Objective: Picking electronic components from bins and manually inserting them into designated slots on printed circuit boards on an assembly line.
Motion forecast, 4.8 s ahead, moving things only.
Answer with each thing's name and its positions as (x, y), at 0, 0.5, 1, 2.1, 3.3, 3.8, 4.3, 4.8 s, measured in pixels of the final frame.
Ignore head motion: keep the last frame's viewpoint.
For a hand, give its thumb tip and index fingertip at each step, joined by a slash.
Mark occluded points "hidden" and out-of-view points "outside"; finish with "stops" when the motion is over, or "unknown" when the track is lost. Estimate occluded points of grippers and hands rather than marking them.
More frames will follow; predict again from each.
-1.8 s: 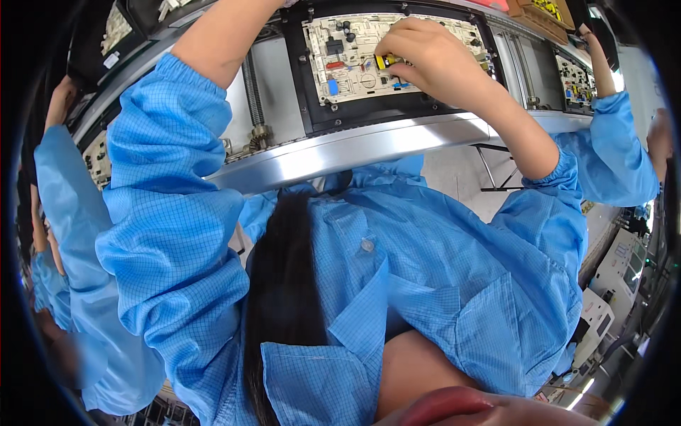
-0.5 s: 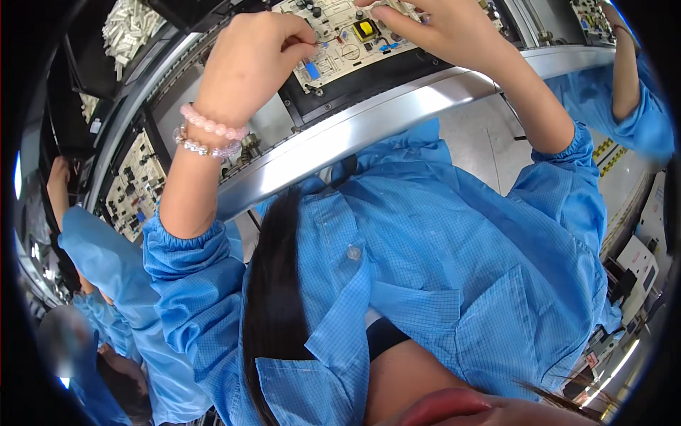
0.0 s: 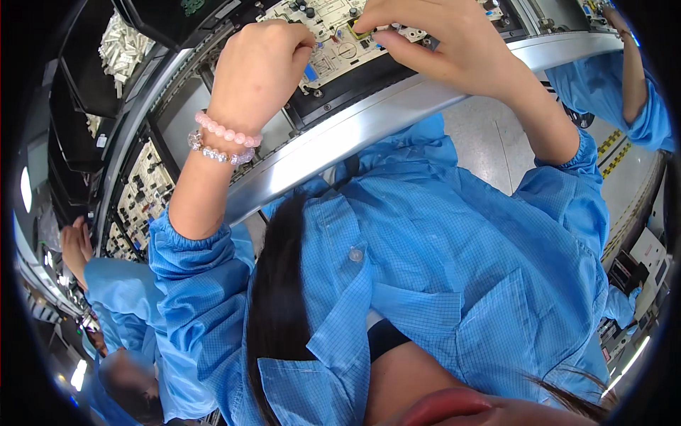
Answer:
small finned metal heatsink: hidden hidden hidden outside (210, 64) (221, 55) (170, 103) hidden
white plastic connector: hidden hidden hidden (100, 176) (133, 175) (138, 175) (140, 178) (141, 182)
left hand: (303, 48)/(308, 45) (315, 42)/(317, 42) (332, 25)/(298, 0) (108, 175)/(97, 179) (136, 179)/(130, 175) (146, 175)/(140, 184) (141, 184)/(134, 187) (140, 187)/(135, 192)
right hand: (378, 30)/(369, 26) outside outside outside (232, 61)/(208, 54) (228, 63)/(209, 55) (221, 83)/(183, 78) unknown

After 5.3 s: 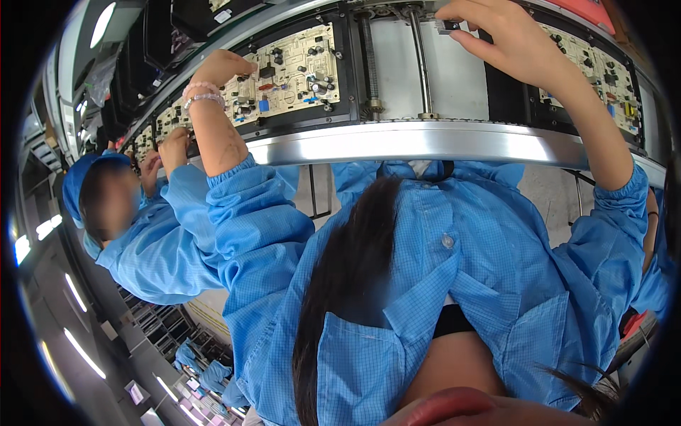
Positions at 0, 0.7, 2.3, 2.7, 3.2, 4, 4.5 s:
small finned metal heatsink: hidden (442, 31) (342, 20) (335, 37) (336, 42) (340, 74) (334, 68)
green disc component: hidden hidden hidden hidden (298, 74) (303, 105) (290, 110)
left hand: (255, 68)/(243, 70) outside (294, 11)/outside (311, 80)/(305, 73) (297, 78)/(291, 70) (302, 110)/(294, 100) (288, 114)/(281, 108)

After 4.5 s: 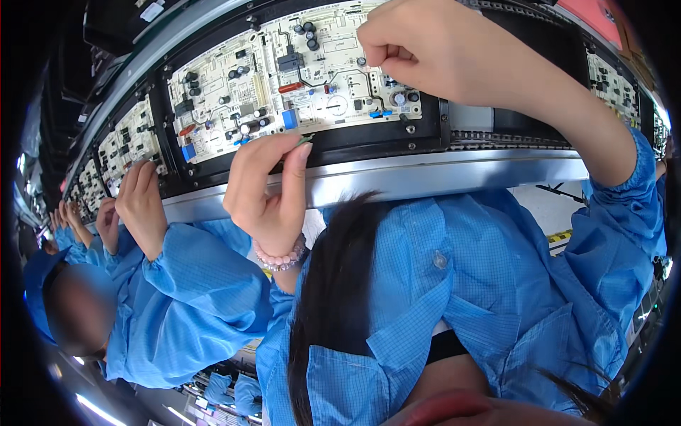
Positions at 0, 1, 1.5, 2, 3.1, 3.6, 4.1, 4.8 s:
small finned metal heatsink: (389, 78) (405, 84) stops
green disc component: (304, 141) (295, 90) (296, 85) hidden hidden hidden hidden hidden
small finned metal heatsink: hidden hidden hidden hidden (535, 55) (393, 35) (259, 67) hidden
white plastic connector: hidden hidden hidden hidden hidden (196, 66) (227, 158) (237, 170)
left hand: (300, 146)/(291, 139) (283, 95)/(280, 86) (286, 100)/(287, 89) outside outside (176, 66)/(188, 50) (236, 162)/(223, 163) (241, 174)/(226, 173)

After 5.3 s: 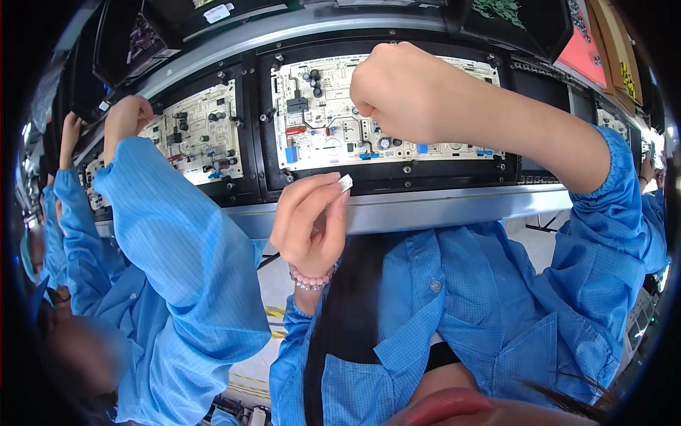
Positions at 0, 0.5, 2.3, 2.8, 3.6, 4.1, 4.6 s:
small finned metal heatsink: hidden (380, 126) (400, 127) stops
white plastic connector: (345, 183) (321, 178) (252, 96) (262, 89) (276, 93) hidden hidden
yellow and black transformer: hidden hidden hidden hidden (519, 125) (514, 130) (492, 120)
left hand: (339, 190)/(333, 184) (314, 188)/(309, 179) (267, 71)/(252, 73) (268, 82)/(250, 82) (279, 81)/(265, 86) (396, 247)/(394, 231) (410, 252)/(410, 241)
right hand: (388, 104)/(380, 105) (385, 103)/(370, 100) (570, 32)/(564, 34) unknown

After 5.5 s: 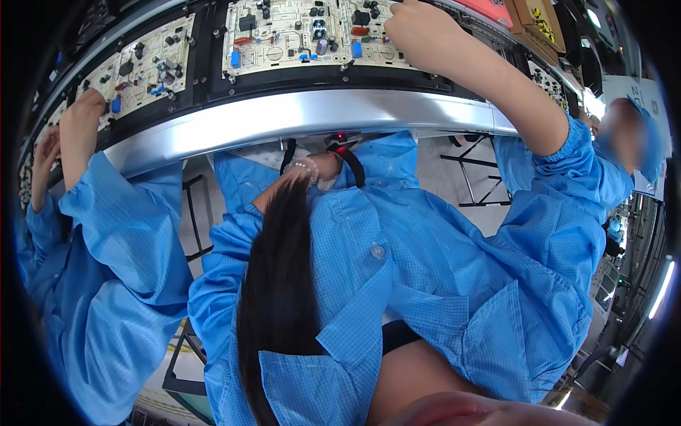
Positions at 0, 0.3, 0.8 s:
left hand: (305, 165)/(294, 169) (324, 158)/(312, 159) (313, 171)/(305, 163)

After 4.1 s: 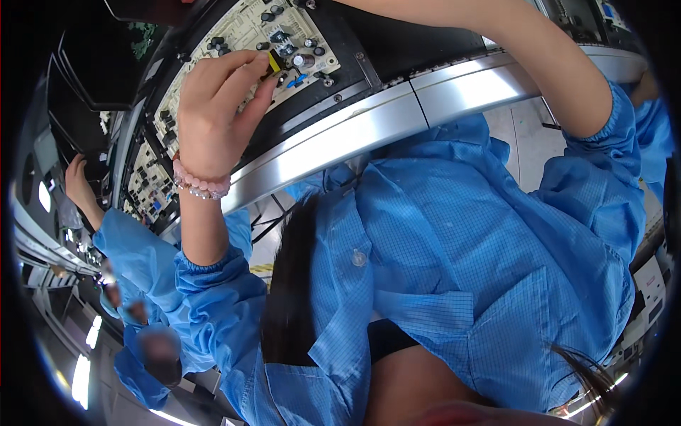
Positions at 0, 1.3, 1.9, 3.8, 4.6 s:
yellow and black transformer: hidden hidden hidden (189, 89) (197, 107)
green disc component: hidden hidden hidden (193, 207) (207, 215)
left hand: (263, 81)/(265, 63) (121, 82)/(115, 82) (105, 113)/(104, 104) (193, 215)/(187, 201) (207, 219)/(204, 212)

